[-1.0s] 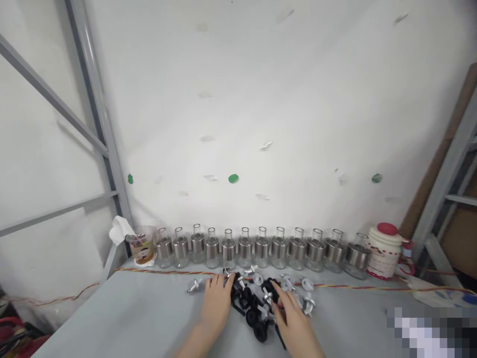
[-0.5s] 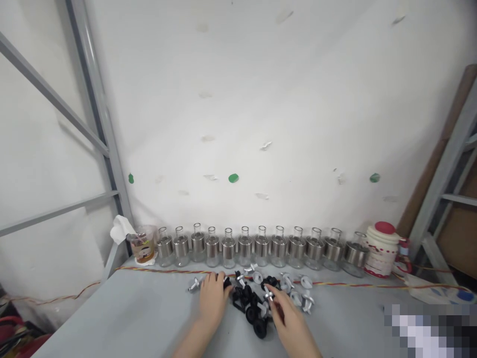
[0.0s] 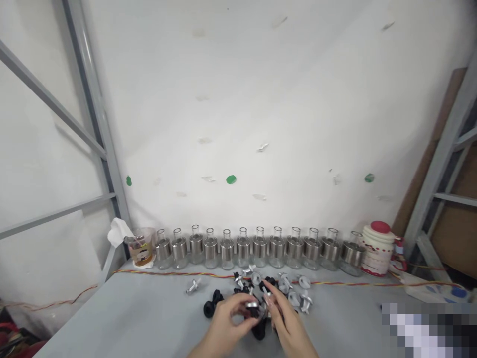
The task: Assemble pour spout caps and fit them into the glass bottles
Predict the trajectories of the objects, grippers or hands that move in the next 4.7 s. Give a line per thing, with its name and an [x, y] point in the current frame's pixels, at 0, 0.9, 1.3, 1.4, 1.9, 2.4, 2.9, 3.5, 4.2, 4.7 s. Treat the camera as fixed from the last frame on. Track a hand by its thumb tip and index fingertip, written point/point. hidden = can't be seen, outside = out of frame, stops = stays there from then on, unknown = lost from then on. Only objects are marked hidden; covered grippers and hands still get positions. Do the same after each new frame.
silver pour spout: [253, 305] [260, 317] [261, 322] [259, 313] [257, 324] [260, 324] [259, 323] [254, 314] [257, 315] [262, 311]
black stopper cap: [253, 312] [250, 322] [253, 332] [253, 328] [250, 330] [253, 328] [250, 327] [250, 322] [251, 316] [256, 312]
left hand: [256, 320]/[256, 301] [271, 336]/[264, 314] [259, 307]/[258, 323] [259, 308]/[256, 320] [265, 341]/[262, 328] [260, 338]/[261, 324] [271, 347]/[265, 322] [248, 303]/[253, 295] [251, 303]/[255, 319] [255, 301]/[257, 317]
right hand: [270, 302]/[265, 283] [265, 300]/[268, 312] [276, 289]/[274, 301] [280, 285]/[279, 295] [262, 312]/[261, 320] [264, 310]/[259, 313] [284, 284]/[281, 304] [256, 308]/[256, 325] [260, 304]/[269, 327] [264, 298]/[274, 323]

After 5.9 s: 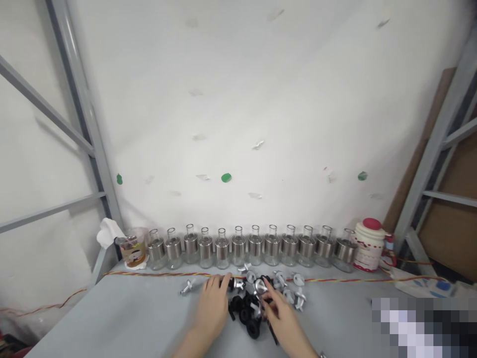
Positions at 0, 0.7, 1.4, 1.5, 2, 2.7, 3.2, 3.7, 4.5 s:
silver spout with black stopper: [236, 284] [228, 276] [238, 296] [240, 300] [248, 323] [242, 314] [259, 343] [255, 330] [253, 310]
left hand: [220, 295]/[232, 274] [227, 283]/[229, 268] [238, 288]/[242, 284] [244, 294]/[247, 286] [251, 304]/[259, 317] [258, 319]/[253, 323] outside/[268, 349] [256, 347]/[256, 300] [250, 296]/[255, 308]
right hand: [264, 301]/[262, 280] [262, 306]/[253, 287] [263, 303]/[256, 304] [261, 304]/[257, 313] [255, 312]/[253, 323] [259, 307]/[252, 292] [266, 298]/[263, 318] [257, 307]/[252, 314] [259, 309]/[252, 309]

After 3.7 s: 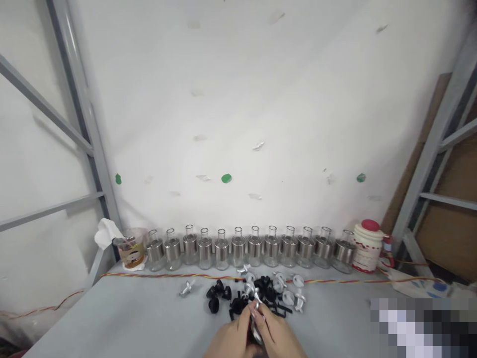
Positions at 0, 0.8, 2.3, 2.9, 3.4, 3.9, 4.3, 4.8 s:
silver pour spout: hidden hidden [269, 297] [270, 300] [268, 292] [248, 307] stops
black stopper cap: hidden [227, 292] [227, 292] [227, 292] [228, 291] [222, 291] [238, 302] [241, 301]
silver spout with black stopper: [255, 332] [253, 311] hidden hidden hidden hidden hidden hidden
left hand: [256, 349]/[256, 302] [250, 298]/[255, 309] [227, 297]/[227, 287] [215, 288]/[219, 283] [221, 305]/[230, 293] [226, 289]/[227, 286] [239, 294]/[246, 291] [243, 311]/[242, 289]
right hand: [257, 308]/[251, 315] [259, 311]/[251, 311] [274, 298]/[270, 282] [270, 301]/[271, 297] [271, 293]/[273, 297] [255, 313]/[255, 315] [255, 316]/[251, 315] [254, 325]/[248, 316]

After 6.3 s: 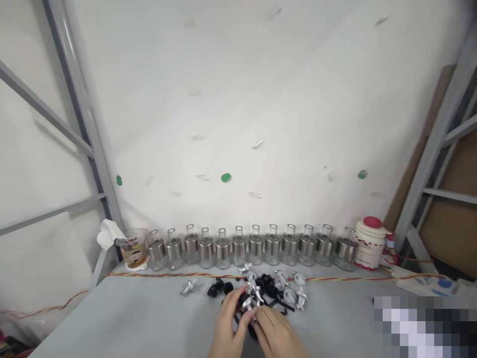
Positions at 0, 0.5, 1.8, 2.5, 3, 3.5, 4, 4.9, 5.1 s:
silver pour spout: [249, 305] [247, 313] [248, 314] [246, 305] [247, 308] [248, 302] [236, 302] [240, 301] [240, 299]
black stopper cap: [243, 300] [243, 307] [243, 314] [238, 304] [240, 306] [242, 300] hidden hidden hidden
left hand: [246, 309]/[246, 288] [245, 308]/[251, 298] [241, 307]/[248, 314] [245, 305]/[244, 291] [243, 311]/[244, 298] [244, 312]/[247, 287] [233, 298]/[242, 293] [235, 288]/[242, 300] [233, 285]/[243, 301]
right hand: [258, 321]/[250, 315] [254, 327]/[248, 328] [253, 309]/[251, 323] [256, 319]/[249, 310] [255, 321]/[248, 319] [254, 320]/[249, 302] [281, 302]/[276, 302] [275, 313]/[264, 313] [277, 312]/[267, 311]

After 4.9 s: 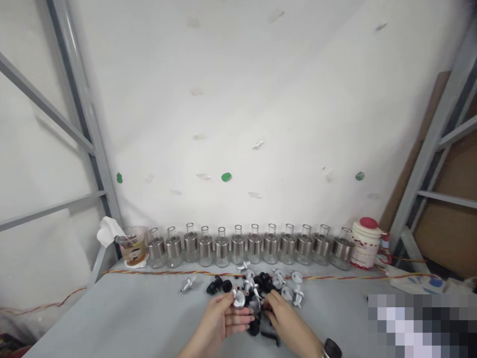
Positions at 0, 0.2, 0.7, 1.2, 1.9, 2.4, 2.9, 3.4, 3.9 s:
silver pour spout: [238, 298] [239, 296] [241, 299] [243, 302] [249, 308] [249, 321] [240, 296] [235, 292] [237, 303]
left hand: [234, 285]/[241, 297] [232, 283]/[242, 298] [241, 288]/[244, 293] [242, 288]/[247, 298] [245, 296]/[248, 300] [251, 303]/[256, 320] [236, 283]/[243, 297] [243, 292]/[238, 289] [235, 284]/[245, 301]
right hand: [273, 310]/[262, 310] [275, 309]/[265, 308] [272, 294]/[266, 284] [284, 282]/[283, 281] [258, 300]/[253, 301] [252, 307]/[250, 313] [259, 303]/[249, 285] [285, 301]/[278, 297] [276, 287]/[278, 288]

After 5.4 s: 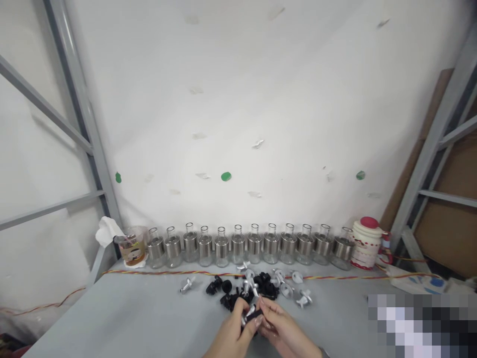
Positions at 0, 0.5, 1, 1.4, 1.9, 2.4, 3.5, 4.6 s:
silver pour spout: [187, 284] [187, 284] [187, 284] [187, 284] [187, 284] [187, 284] [191, 285] [220, 278]
silver pour spout: [248, 314] [249, 312] [251, 320] [253, 327] [243, 315] hidden [185, 274] [190, 279]
black stopper cap: [253, 317] [251, 314] hidden hidden hidden hidden hidden [184, 284]
left hand: [257, 317]/[253, 318] [252, 314]/[255, 320] [250, 312]/[257, 330] [254, 308]/[259, 324] [243, 292]/[248, 311] [255, 307]/[258, 320] [185, 278]/[179, 276] [224, 281]/[221, 274]
right hand: [262, 303]/[260, 309] [258, 300]/[258, 315] [255, 308]/[258, 325] [257, 308]/[259, 325] [250, 324]/[244, 321] [255, 301]/[252, 319] [254, 332]/[247, 314] [264, 298]/[260, 288]

